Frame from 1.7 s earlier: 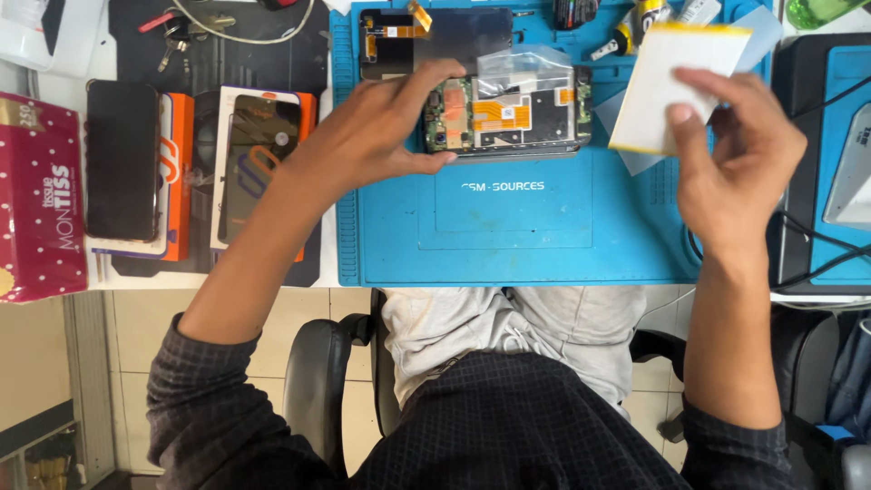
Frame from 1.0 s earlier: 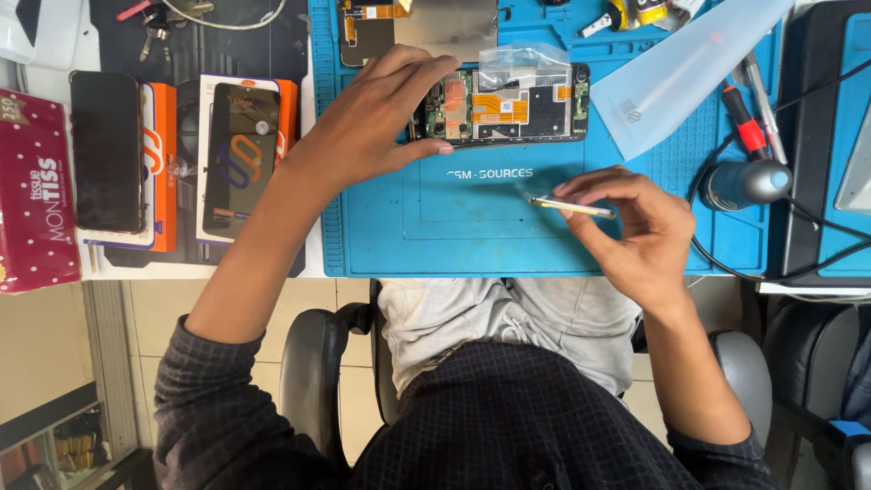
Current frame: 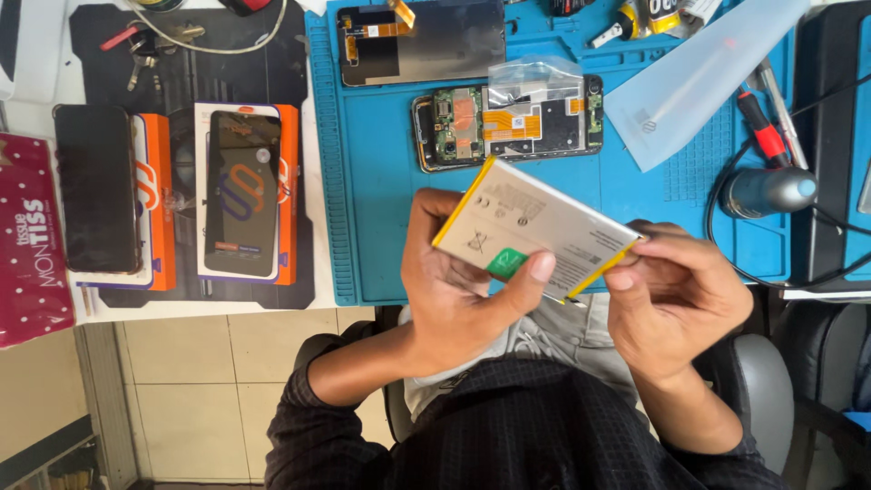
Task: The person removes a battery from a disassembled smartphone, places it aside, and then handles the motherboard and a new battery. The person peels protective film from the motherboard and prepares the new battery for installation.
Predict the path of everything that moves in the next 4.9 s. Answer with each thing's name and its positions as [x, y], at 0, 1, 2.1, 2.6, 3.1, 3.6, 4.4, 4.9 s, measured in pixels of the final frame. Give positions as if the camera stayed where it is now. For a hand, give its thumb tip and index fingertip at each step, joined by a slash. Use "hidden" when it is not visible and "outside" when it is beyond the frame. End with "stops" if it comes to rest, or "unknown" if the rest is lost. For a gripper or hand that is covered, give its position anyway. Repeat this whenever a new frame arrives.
white phone battery with yellow edges: [535, 229] [539, 253] [536, 240] [543, 269] [540, 271] [533, 263] [517, 245] [515, 243]
left hand: [537, 262]/[483, 219] [546, 287]/[492, 241] [530, 261]/[507, 208] [559, 279]/[503, 263] [561, 276]/[515, 268] [551, 270]/[514, 255] [528, 267]/[483, 238] [527, 267]/[482, 239]
right hand: [612, 275]/[640, 253] [630, 285]/[652, 250] [609, 275]/[606, 260] [606, 255]/[632, 216] [600, 245]/[615, 211] [592, 242]/[609, 206] [596, 252]/[605, 205] [599, 254]/[606, 204]

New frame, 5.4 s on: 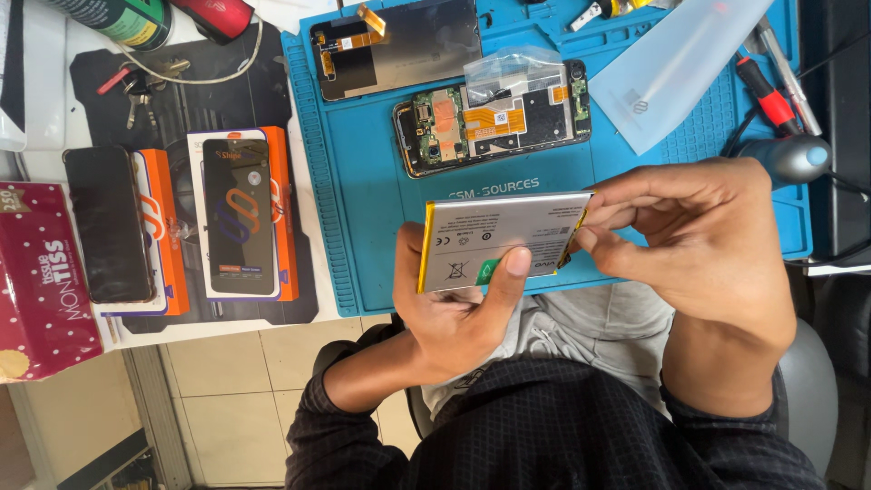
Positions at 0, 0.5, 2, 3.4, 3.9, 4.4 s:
left hand: [516, 264]/[469, 242] [514, 268]/[466, 242] [519, 279]/[464, 252] [518, 273]/[466, 247] [516, 261]/[473, 233] [503, 248]/[461, 208]
right hand: [590, 240]/[588, 200] [589, 240]/[586, 204] [593, 241]/[592, 199] [586, 236]/[594, 205] [598, 217]/[598, 204] [589, 237]/[585, 205]

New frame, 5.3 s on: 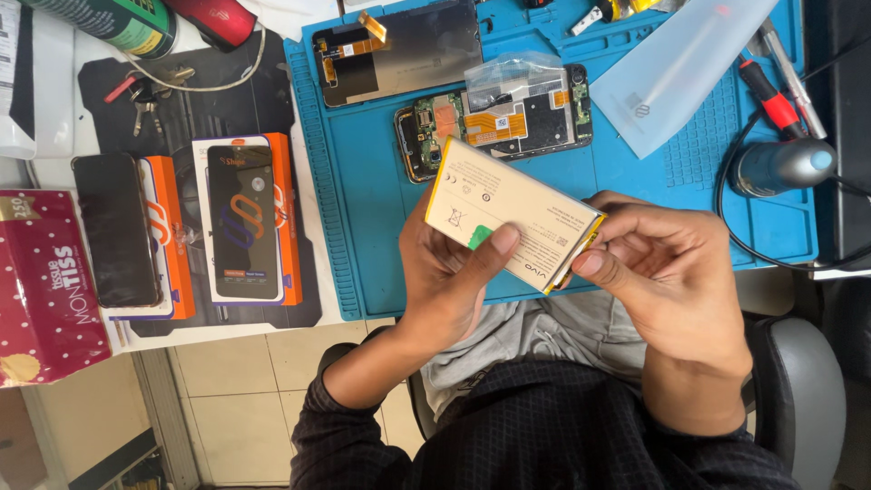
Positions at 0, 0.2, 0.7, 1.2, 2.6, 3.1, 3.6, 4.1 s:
white phone battery with yellow edges: [514, 215] [509, 209] [506, 206] [485, 208] [507, 231] [516, 240] [511, 236] [518, 243]
left hand: [508, 235]/[492, 185] [501, 225]/[487, 179] [501, 223]/[484, 177] [484, 227]/[454, 191] [506, 248]/[487, 196] [519, 266]/[496, 226] [515, 265]/[496, 221] [520, 272]/[495, 239]
right hand: [576, 262]/[580, 253] [579, 255]/[570, 243] [566, 279]/[561, 255] [548, 278]/[552, 264] [594, 254]/[611, 234] [620, 266]/[615, 246] [625, 248]/[613, 237] [658, 291]/[616, 251]

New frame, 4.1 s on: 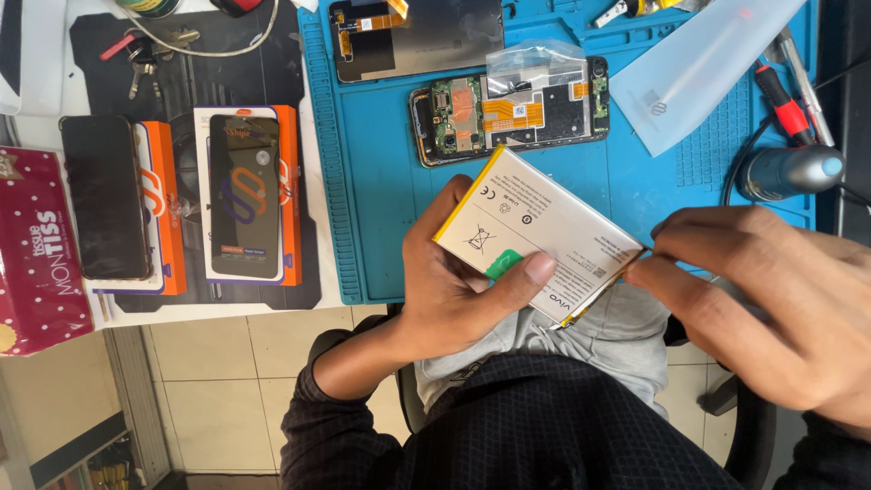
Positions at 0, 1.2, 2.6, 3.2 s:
right hand: [678, 292]/[643, 249] [639, 290]/[645, 266] [622, 325]/[632, 304] [643, 283]/[619, 263]

